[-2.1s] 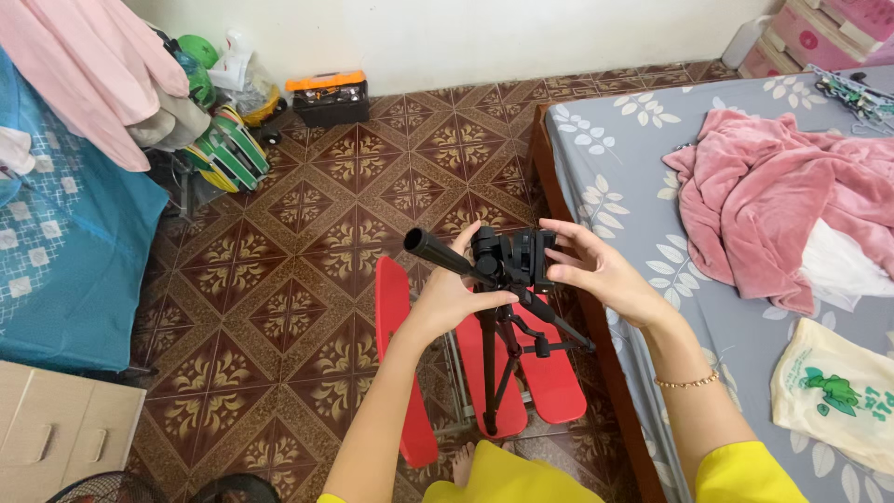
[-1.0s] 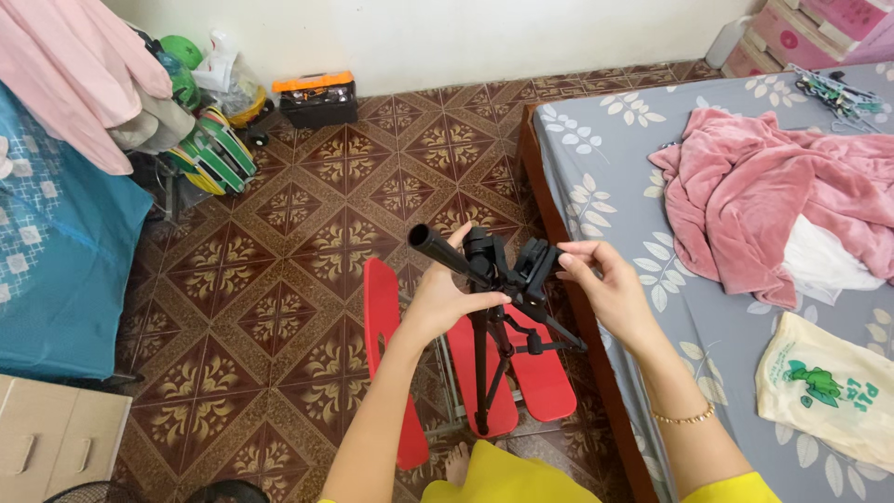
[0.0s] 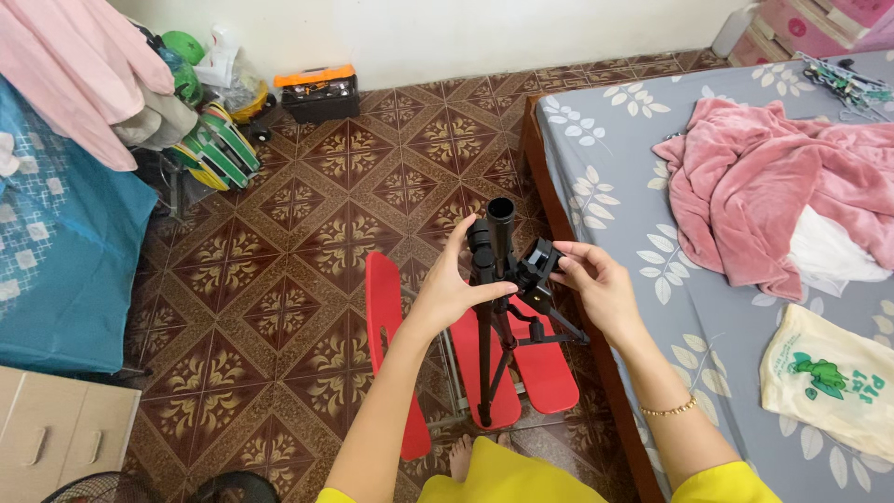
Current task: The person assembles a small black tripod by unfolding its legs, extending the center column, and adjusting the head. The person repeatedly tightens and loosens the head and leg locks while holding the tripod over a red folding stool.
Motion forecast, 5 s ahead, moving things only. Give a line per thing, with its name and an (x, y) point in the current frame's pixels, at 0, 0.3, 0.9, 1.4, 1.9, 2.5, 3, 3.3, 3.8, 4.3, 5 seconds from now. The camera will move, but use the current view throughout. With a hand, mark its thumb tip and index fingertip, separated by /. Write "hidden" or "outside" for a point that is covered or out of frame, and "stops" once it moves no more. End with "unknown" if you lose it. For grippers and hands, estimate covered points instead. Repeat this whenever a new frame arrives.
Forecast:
black tripod with phone holder: (504, 286) (504, 286) (497, 283) (502, 288) (508, 292) (505, 297) (494, 297) (488, 295) (496, 296) (508, 290) (509, 286)
left hand: (514, 292)/(471, 215) (518, 294)/(477, 216) (438, 231)/(423, 205) (409, 258)/(398, 258) (424, 292)/(425, 292) (434, 304)/(439, 310) (462, 312)/(469, 315) (490, 321)/(479, 298) (512, 319)/(504, 297) (517, 315)/(484, 295) (443, 312)/(451, 287)
right hand: (566, 259)/(558, 245) (575, 248)/(569, 232) (558, 240)/(555, 225) (556, 222)/(554, 206) (537, 245)/(526, 233) (520, 261)/(517, 234) (503, 266)/(500, 236) (494, 270)/(493, 238) (519, 316)/(505, 233) (539, 344)/(524, 226) (549, 336)/(538, 236)

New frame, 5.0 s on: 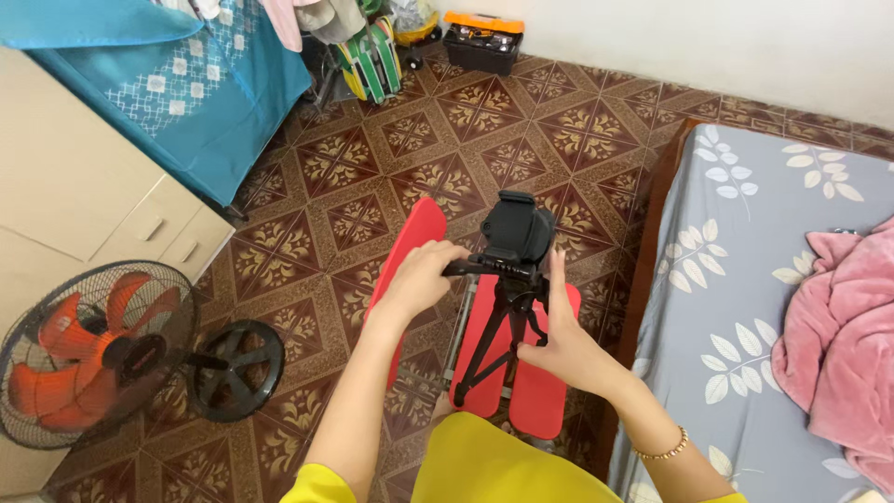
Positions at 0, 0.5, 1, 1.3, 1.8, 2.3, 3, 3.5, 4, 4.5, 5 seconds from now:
black tripod with phone holder: (514, 286) (523, 284) (530, 286) (525, 286) (525, 286) (523, 288) (533, 286) (533, 290) (534, 291) stops
left hand: (447, 280)/(465, 262) (436, 225)/(447, 219) (439, 220)/(455, 210) (436, 221)/(448, 212) (438, 225)/(450, 214) (435, 227)/(447, 215) (543, 279)/(533, 247) (531, 278)/(545, 241) (532, 270)/(522, 272) (543, 275)/(516, 277) (539, 266)/(547, 244)
right hand: (521, 350)/(562, 252) (518, 348)/(558, 264) (553, 288)/(592, 216) (547, 283)/(588, 214) (539, 288)/(603, 224) (549, 292)/(598, 229) (563, 290)/(601, 227) (562, 292)/(600, 227) (566, 293)/(601, 229) (568, 296)/(603, 230) (547, 308)/(622, 246)

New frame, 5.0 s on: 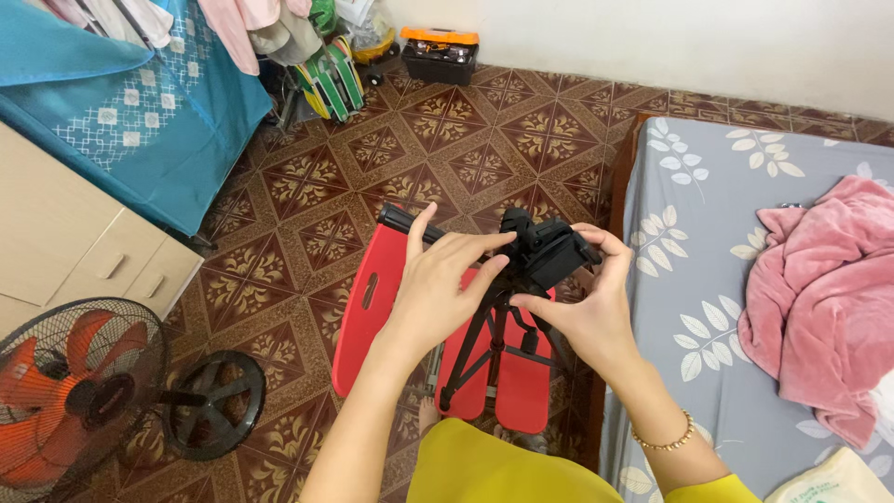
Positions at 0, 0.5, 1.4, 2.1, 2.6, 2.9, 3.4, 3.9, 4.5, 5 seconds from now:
black tripod with phone holder: (506, 288) (508, 290) (520, 306) stops
left hand: (503, 259)/(509, 238) (509, 270)/(494, 246) (569, 257)/(573, 239) (554, 257)/(567, 243) (557, 250)/(560, 239) (539, 240)/(539, 231) (518, 254)/(521, 233) (512, 262)/(515, 248) (506, 271)/(505, 255) (523, 260)/(528, 244)
right hand: (516, 300)/(579, 233) (544, 297)/(579, 258) (571, 291)/(580, 260) (568, 290)/(580, 262) (569, 290)/(579, 262) (574, 290)/(582, 264) (571, 294)/(578, 266) (570, 298)/(575, 271) stops

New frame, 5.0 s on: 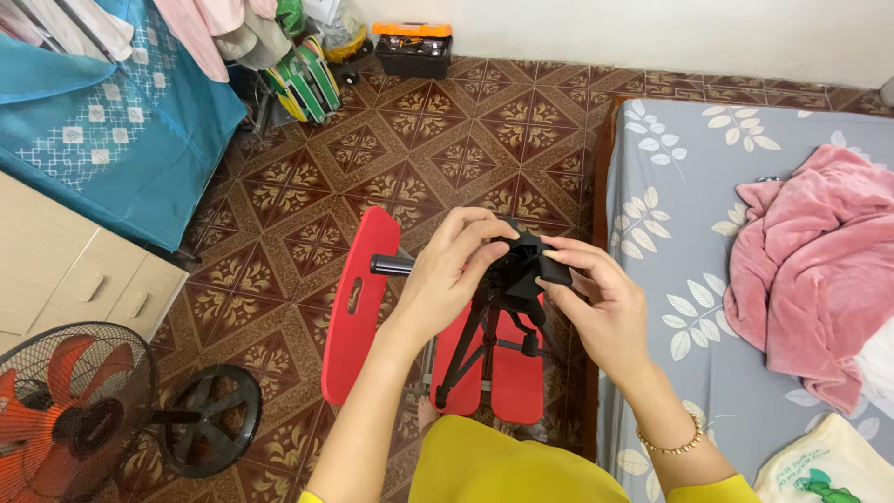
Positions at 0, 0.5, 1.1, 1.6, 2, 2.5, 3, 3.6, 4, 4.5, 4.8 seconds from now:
black tripod with phone holder: (497, 292) (498, 295) (500, 296) (501, 296) (505, 296) (504, 294) (518, 293) stops
left hand: (502, 250)/(506, 234) (513, 253)/(526, 234) (519, 269)/(547, 228) (520, 266)/(541, 238) (517, 266)/(525, 240) (503, 265)/(507, 232) (568, 303)/(516, 230) (543, 310)/(503, 234) (526, 304)/(488, 288) stops
right hand: (548, 285)/(550, 255) (552, 284)/(553, 255) (554, 281)/(556, 253) (554, 283)/(558, 255) (554, 287)/(566, 244) (556, 276)/(558, 244) (571, 248)/(571, 232) (556, 228)/(559, 227) (545, 220)/(553, 226) (541, 212)/(548, 212) (541, 220)/(545, 212)

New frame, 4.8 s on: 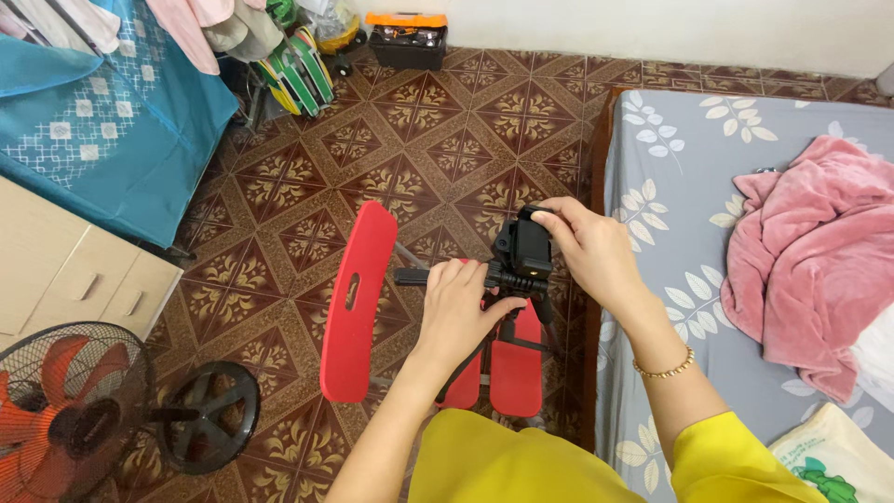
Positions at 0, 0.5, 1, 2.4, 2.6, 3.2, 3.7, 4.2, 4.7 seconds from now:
black tripod with phone holder: (514, 286) (517, 290) (516, 291) (500, 302) (495, 302) (471, 291) (463, 289) (469, 285) (475, 286)
left hand: (522, 302)/(487, 279) (529, 304)/(490, 283) (527, 304)/(493, 282) (480, 313)/(476, 278) (486, 323)/(474, 280) (471, 308)/(465, 273) (438, 299)/(436, 268) (389, 248)/(390, 247) (405, 237)/(363, 191)
right hand: (540, 215)/(544, 207) (547, 220)/(551, 214) (543, 225)/(547, 219) (506, 300)/(510, 212) (503, 298)/(502, 205) (511, 302)/(507, 235) (496, 295)/(500, 281) (496, 293)/(497, 274) (504, 299)/(498, 284)

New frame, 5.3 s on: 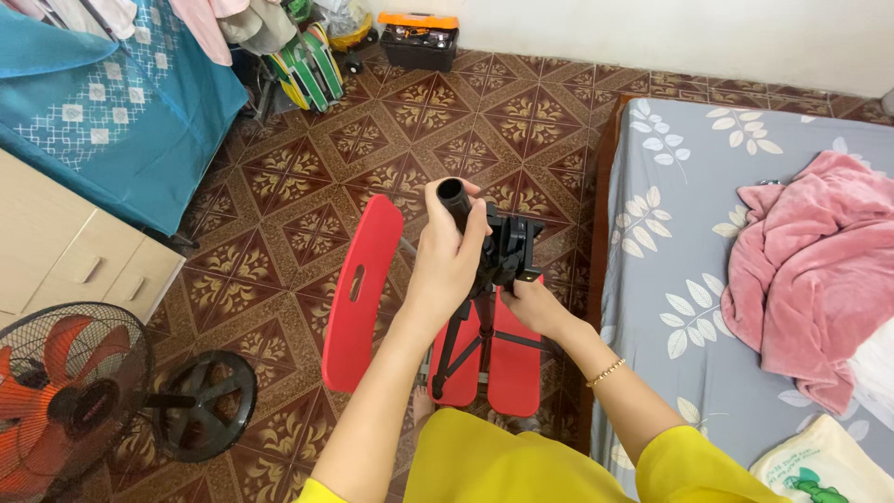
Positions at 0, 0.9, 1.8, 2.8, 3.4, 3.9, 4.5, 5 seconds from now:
left hand: (480, 205)/(466, 191) (514, 295)/(461, 222) (494, 320)/(456, 260) (483, 306)/(466, 257) (486, 304)/(468, 257) (483, 312)/(468, 261) (469, 305)/(448, 263) (466, 313)/(457, 278)
right hand: (505, 293)/(503, 285) (507, 295)/(501, 282) (504, 292)/(501, 286) (512, 298)/(510, 287) (512, 307)/(516, 299) (549, 296)/(540, 231) (486, 283)/(495, 221) (489, 287)/(490, 226)

